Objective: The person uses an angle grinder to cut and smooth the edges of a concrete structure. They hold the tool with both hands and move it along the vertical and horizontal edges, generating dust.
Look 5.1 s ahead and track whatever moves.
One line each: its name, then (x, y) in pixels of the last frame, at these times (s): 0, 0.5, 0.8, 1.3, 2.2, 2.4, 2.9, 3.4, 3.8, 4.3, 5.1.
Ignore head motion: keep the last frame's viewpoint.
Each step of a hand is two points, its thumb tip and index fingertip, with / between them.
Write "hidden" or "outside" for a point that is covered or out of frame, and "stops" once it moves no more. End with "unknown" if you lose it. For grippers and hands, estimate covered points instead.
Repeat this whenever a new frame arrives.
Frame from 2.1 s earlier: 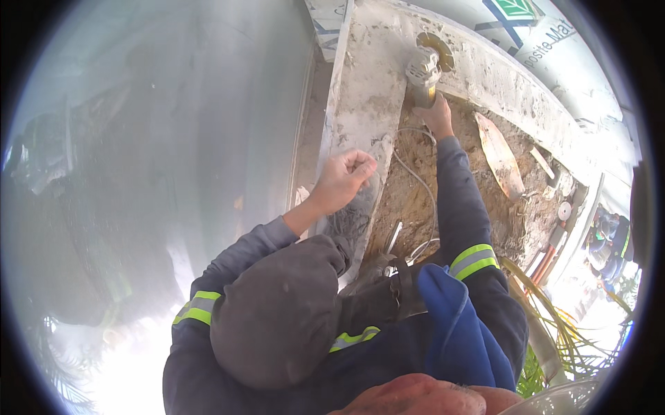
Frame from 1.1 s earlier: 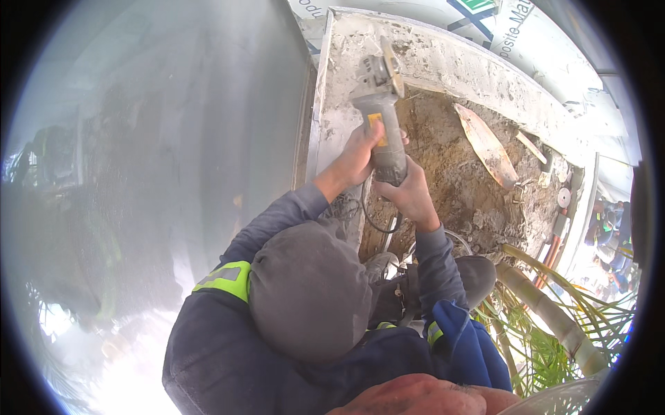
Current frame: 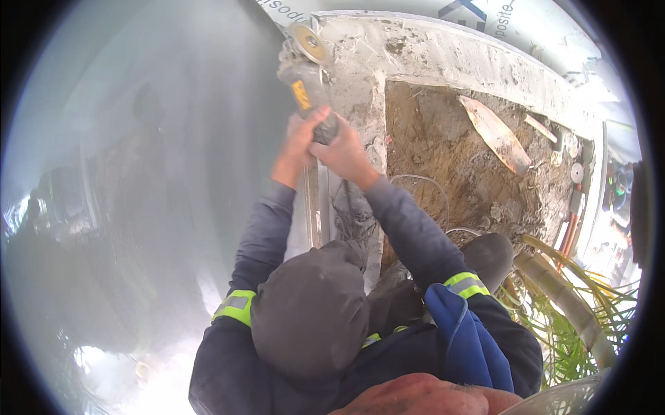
gray and yellow corded angle grinder: (308, 83) (282, 62) (281, 61) (281, 60) (285, 67) (285, 71) (286, 64) (286, 59) (286, 56) (285, 60) (282, 62)
left hand: (323, 109)/(327, 109) (295, 84)/(291, 82) (297, 83)/(294, 82) (296, 79)/(292, 80) (298, 88)/(294, 86) (298, 92)/(295, 89) (300, 84)/(296, 87) (301, 78)/(297, 83) (302, 75)/(296, 80) (303, 81)/(297, 85) (304, 81)/(300, 86)
right hand: (310, 144)/(326, 118) (266, 107)/(288, 107) (271, 109)/(292, 107) (272, 106)/(293, 105) (273, 113)/(293, 111) (271, 115)/(291, 115) (274, 108)/(293, 108) (274, 100)/(293, 104) (276, 99)/(293, 101) (278, 105)/(295, 106) (280, 106)/(297, 107)

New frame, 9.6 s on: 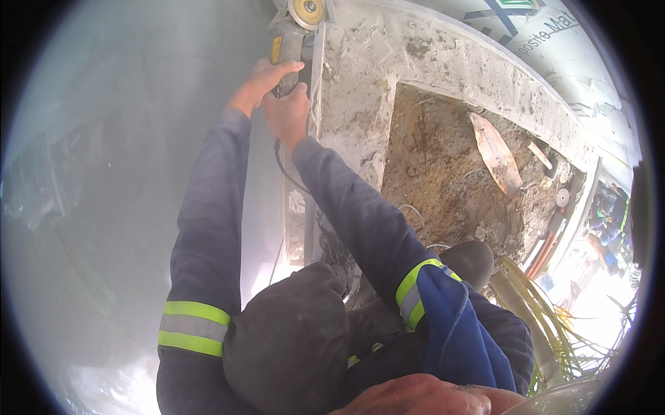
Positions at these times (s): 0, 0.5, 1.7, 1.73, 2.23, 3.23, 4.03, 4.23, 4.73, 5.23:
gray and yellow corded angle grinder: (290, 48) (282, 65) (281, 66) (282, 66) (283, 64) (280, 72) (285, 66) (287, 62) (282, 73) (282, 77)
left hand: (300, 65)/(291, 67) (292, 83)/(285, 83) (291, 84)/(283, 84) (291, 85)/(283, 84) (294, 83)/(287, 81) (291, 90)/(283, 90) (296, 85)/(288, 85) (297, 80)/(289, 82) (294, 92)/(288, 91) (292, 97)/(285, 94)
right hand: (265, 93)/(285, 96) (259, 112)/(281, 113) (256, 114)/(278, 113) (257, 115)/(278, 113) (257, 110)/(280, 111) (255, 120)/(277, 120) (260, 115)/(281, 115) (263, 110)/(283, 109) (259, 120)/(280, 121) (260, 127)/(281, 125)

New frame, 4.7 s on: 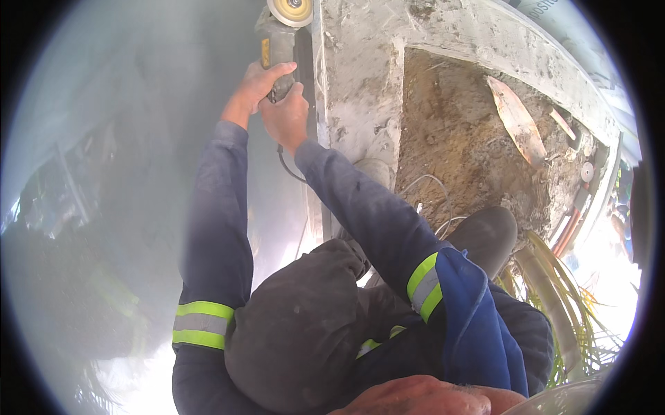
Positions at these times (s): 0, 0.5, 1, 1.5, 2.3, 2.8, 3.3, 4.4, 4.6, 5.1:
gray and yellow corded angle grinder: (279, 48) (279, 52) (282, 48) (278, 62) (284, 42) (281, 58) (283, 57) (280, 63) (283, 61) (283, 54)
left hand: (293, 65)/(288, 66) (292, 70)/(286, 69) (295, 66)/(288, 64) (293, 82)/(288, 78) (299, 58)/(291, 61) (294, 78)/(289, 76) (296, 75)/(291, 74) (293, 84)/(288, 82) (297, 80)/(291, 78) (298, 72)/(291, 69)
right hand: (261, 97)/(283, 96) (262, 104)/(284, 100) (261, 97)/(284, 96) (263, 114)/(285, 111) (264, 90)/(287, 90) (262, 110)/(285, 108) (265, 106)/(287, 106) (263, 116)/(286, 113) (267, 112)/(289, 109) (266, 105)/(287, 103)

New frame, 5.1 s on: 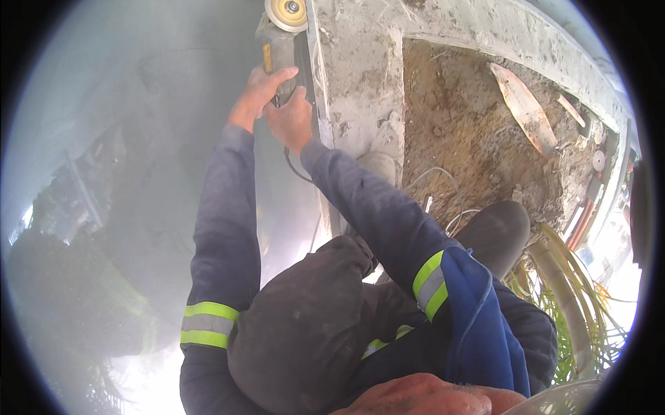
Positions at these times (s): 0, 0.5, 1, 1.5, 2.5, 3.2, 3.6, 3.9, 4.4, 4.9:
gray and yellow corded angle grinder: (279, 53) (277, 70) (281, 54) (278, 67) (285, 55) (280, 78) (282, 70) (286, 63) (283, 71) (282, 81)
left hand: (295, 69)/(289, 67) (293, 89)/(289, 86) (296, 70)/(292, 70) (292, 83)/(287, 81) (300, 70)/(294, 70) (295, 93)/(289, 89) (297, 86)/(291, 84) (301, 79)/(295, 77) (298, 88)/(292, 84) (298, 97)/(291, 93)
right hand: (265, 104)/(287, 100) (265, 121)/(287, 117) (265, 102)/(288, 101) (263, 116)/(286, 115) (269, 104)/(291, 102) (266, 128)/(289, 123) (268, 122)/(290, 117) (271, 114)/(293, 110) (269, 123)/(289, 119) (268, 130)/(292, 127)

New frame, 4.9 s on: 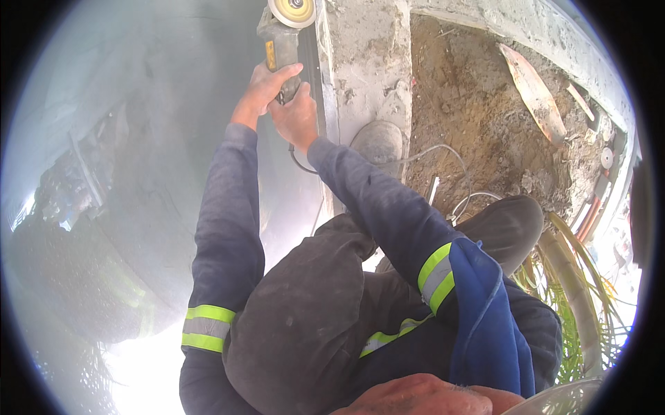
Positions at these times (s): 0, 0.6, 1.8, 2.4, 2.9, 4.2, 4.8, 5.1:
gray and yellow corded angle grinder: (283, 51) (290, 34) (286, 43) (284, 50) (282, 57) (285, 61) (287, 53) (288, 47)
left hand: (298, 66)/(292, 65) (305, 49)/(298, 49) (303, 59)/(296, 58) (300, 67)/(292, 64) (298, 75)/(293, 72) (301, 79)/(294, 75) (303, 71)/(296, 69) (306, 63)/(298, 61)
right hand: (267, 99)/(291, 97) (271, 82)/(295, 81) (269, 90)/(294, 90) (267, 98)/(290, 98) (269, 108)/(291, 104) (269, 112)/(291, 107) (271, 103)/(294, 101) (272, 95)/(295, 94)

